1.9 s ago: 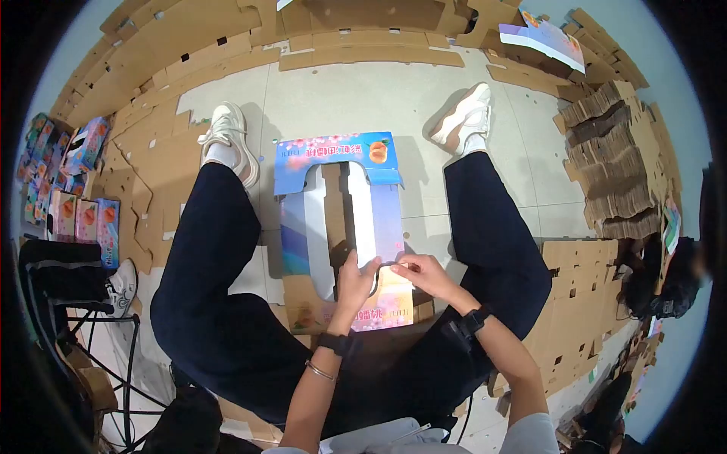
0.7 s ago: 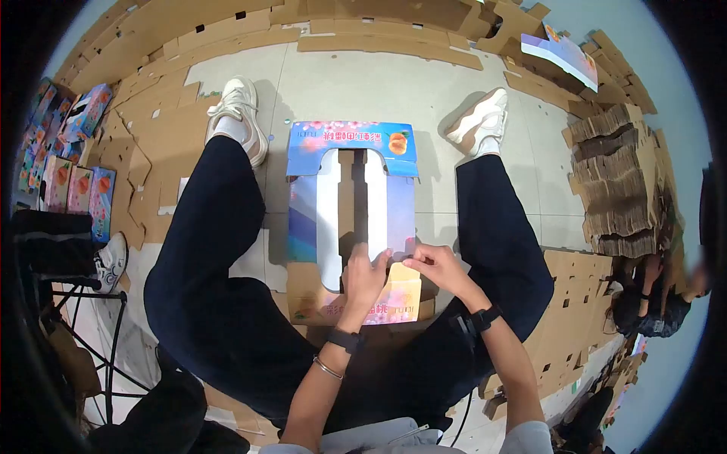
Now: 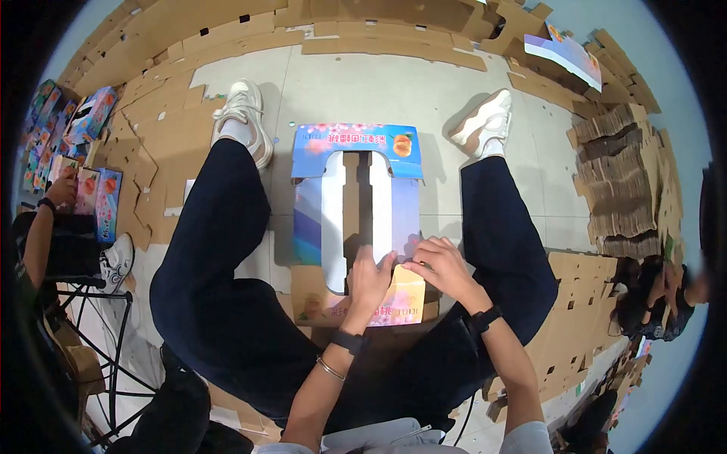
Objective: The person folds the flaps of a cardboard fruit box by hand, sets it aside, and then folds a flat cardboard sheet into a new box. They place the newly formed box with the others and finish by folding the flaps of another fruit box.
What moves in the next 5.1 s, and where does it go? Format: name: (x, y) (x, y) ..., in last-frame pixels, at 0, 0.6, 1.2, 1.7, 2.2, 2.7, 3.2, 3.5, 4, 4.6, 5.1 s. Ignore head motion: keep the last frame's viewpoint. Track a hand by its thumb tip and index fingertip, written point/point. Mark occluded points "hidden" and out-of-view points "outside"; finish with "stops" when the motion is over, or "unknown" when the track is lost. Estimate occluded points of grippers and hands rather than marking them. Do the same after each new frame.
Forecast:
colorful cardboard fruit box: (358, 222) (358, 220) (357, 221) (387, 212) (371, 218) (379, 214) (381, 215) (389, 209) (397, 202) stops
left hand: (393, 253)/(374, 257) (395, 253)/(375, 259) (395, 252)/(376, 254) (407, 245)/(401, 239) (310, 282)/(295, 266) (311, 279)/(294, 265) (328, 275)/(313, 258) (333, 260)/(318, 252) (389, 286)/(376, 274) (346, 250)/(337, 240) (343, 248)/(335, 235)
right hand: (409, 269)/(421, 266) (405, 268)/(416, 262) (418, 248)/(417, 232) (417, 247)/(418, 227) (338, 277)/(343, 270) (314, 265)/(318, 255) (409, 268)/(412, 239) (436, 270)/(439, 258) (477, 211)/(476, 215) (450, 229)/(453, 236) (447, 244)/(453, 246)

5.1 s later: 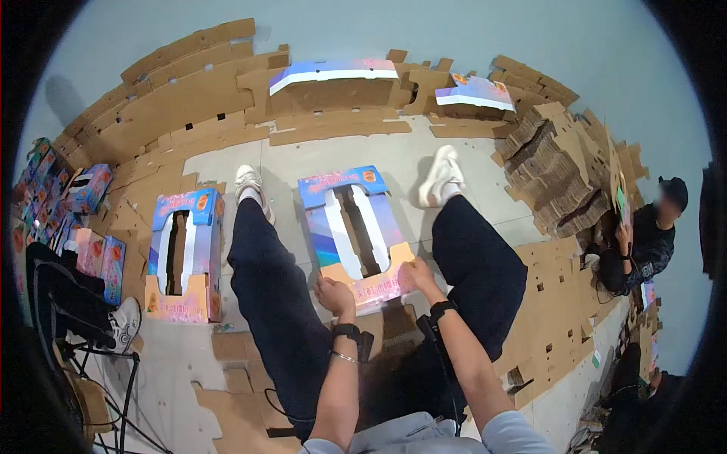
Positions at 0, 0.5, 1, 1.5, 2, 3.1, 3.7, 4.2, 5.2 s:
colorful cardboard fruit box: (357, 236) (379, 235) (373, 224) (373, 230) (374, 231) (375, 231) (367, 218) (365, 221) (362, 222)
left hand: (325, 278)/(318, 272) (347, 278)/(339, 268) (368, 250)/(362, 232) (368, 251)/(362, 232) (369, 250)/(363, 231) (386, 262)/(389, 231) (363, 223)/(375, 209) (357, 222)/(375, 210) (346, 228)/(348, 192)
right hand: (403, 261)/(410, 265) (430, 228)/(432, 215) (401, 156)/(407, 156) (388, 151)/(393, 159) (399, 175)/(408, 175) (424, 274)/(417, 254) (426, 256)/(422, 244) (419, 323)/(416, 305) (382, 256)/(402, 227)

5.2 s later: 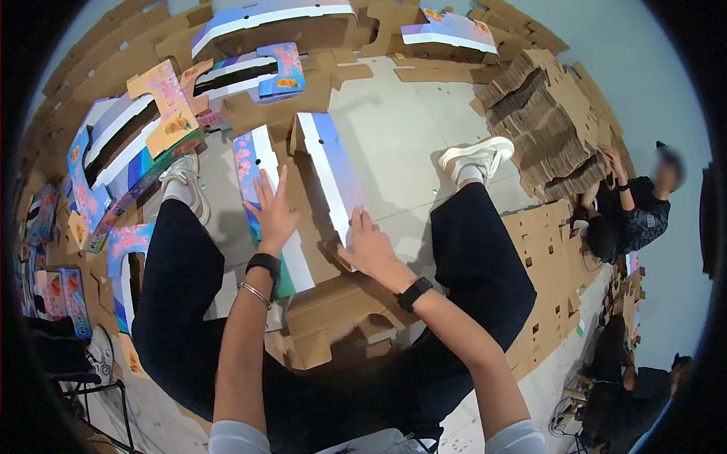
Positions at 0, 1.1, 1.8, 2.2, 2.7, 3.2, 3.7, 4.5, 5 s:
colorful cardboard fruit box: (309, 207) (317, 211) (319, 212) (319, 212) (313, 201) (312, 204) (310, 203) (321, 210) (336, 212)
left hand: (291, 214)/(287, 169) (284, 217)/(286, 177) (285, 213)/(284, 176) (282, 218)/(285, 178) (285, 218)/(288, 175) (286, 219)/(288, 178) (288, 221)/(293, 179) (290, 212)/(280, 166) (233, 245)/(227, 216)
right hand: (339, 248)/(363, 207) (421, 228)/(426, 224) (405, 276)/(407, 273) (402, 217)/(404, 211) (359, 128)/(368, 117) (316, 168)/(311, 168) (330, 135)/(346, 118) (350, 273)/(341, 247) (379, 277)/(361, 250)

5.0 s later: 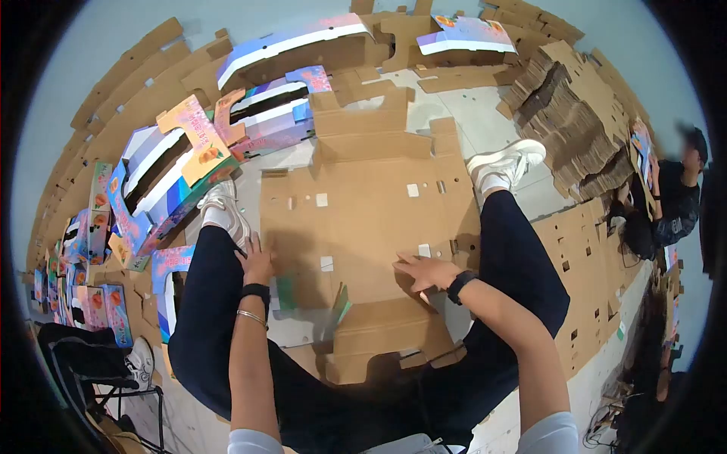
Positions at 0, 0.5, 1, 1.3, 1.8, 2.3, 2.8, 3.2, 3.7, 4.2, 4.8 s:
left hand: (273, 264)/(267, 237) (379, 297)/(380, 298) (336, 337)/(334, 334) (326, 327)/(322, 327) (293, 283)/(291, 282) (295, 332)/(294, 329) (285, 193)/(283, 168) (289, 181)/(280, 163) (298, 184)/(295, 159) (309, 186)/(305, 164) (330, 253)/(321, 226)
right hand: (414, 290)/(396, 265) (407, 299)/(407, 293) (436, 314)/(435, 308) (430, 317)/(435, 308) (353, 284)/(359, 286) (367, 305)/(366, 305) (372, 175)/(379, 156) (312, 172)/(307, 151) (352, 170)/(350, 150) (392, 163)/(406, 146) (389, 247)/(390, 226)

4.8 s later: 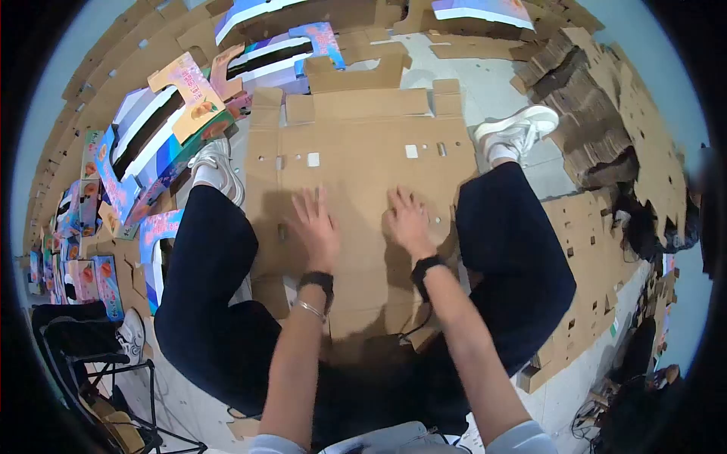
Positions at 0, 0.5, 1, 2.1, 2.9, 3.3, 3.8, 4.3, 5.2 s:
colorful cardboard fruit box: (363, 195) (367, 192) (366, 191) (364, 189) (365, 191) (363, 192) (361, 194) (371, 130) hidden
left hand: (328, 217)/(319, 187) (303, 260)/(278, 252) (277, 260)/(253, 257) (291, 174)/(274, 157) (297, 127)/(294, 107) (289, 140)/(280, 122) (251, 188)/(244, 190) (211, 145)/(217, 153) outside
right hand: (392, 213)/(394, 191) (432, 238)/(440, 219) (456, 230)/(468, 215) (422, 155)/(433, 137) (410, 110)/(419, 92) (422, 121)/(432, 106) (473, 188)/(474, 186) (492, 166)/(489, 148) unknown

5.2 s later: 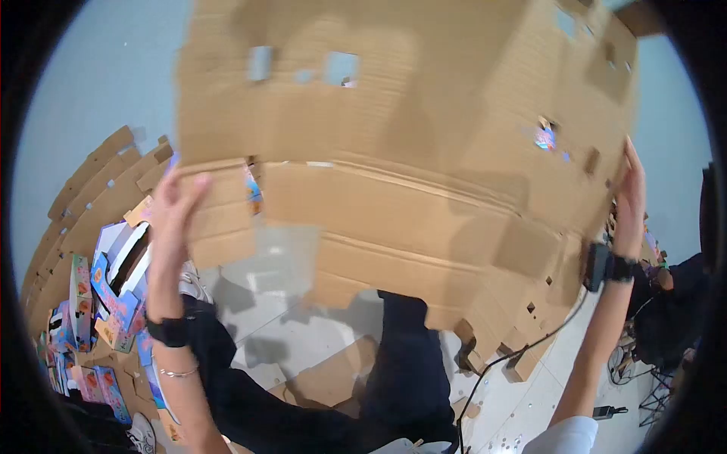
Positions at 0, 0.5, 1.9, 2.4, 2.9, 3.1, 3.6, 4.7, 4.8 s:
colorful cardboard fruit box: (437, 96) (528, 288) (499, 282) (490, 280) (501, 279) (499, 279) (486, 275) (494, 271) (494, 271)
left hand: (204, 178)/(196, 163) (281, 268)/(280, 236) (269, 326)/(272, 322) (279, 328)/(279, 323) (286, 330)/(287, 324) (288, 332)/(288, 325) (295, 333)/(294, 326) (300, 326)/(301, 323) (299, 327)/(300, 324)
right hand: (627, 142)/(615, 133) (582, 320)/(587, 321) (463, 257)/(469, 250) (464, 244)/(457, 226) (478, 246)/(480, 234) (478, 250)/(482, 243) (464, 258)/(460, 237) (468, 270)/(462, 257) (464, 274)/(458, 258)

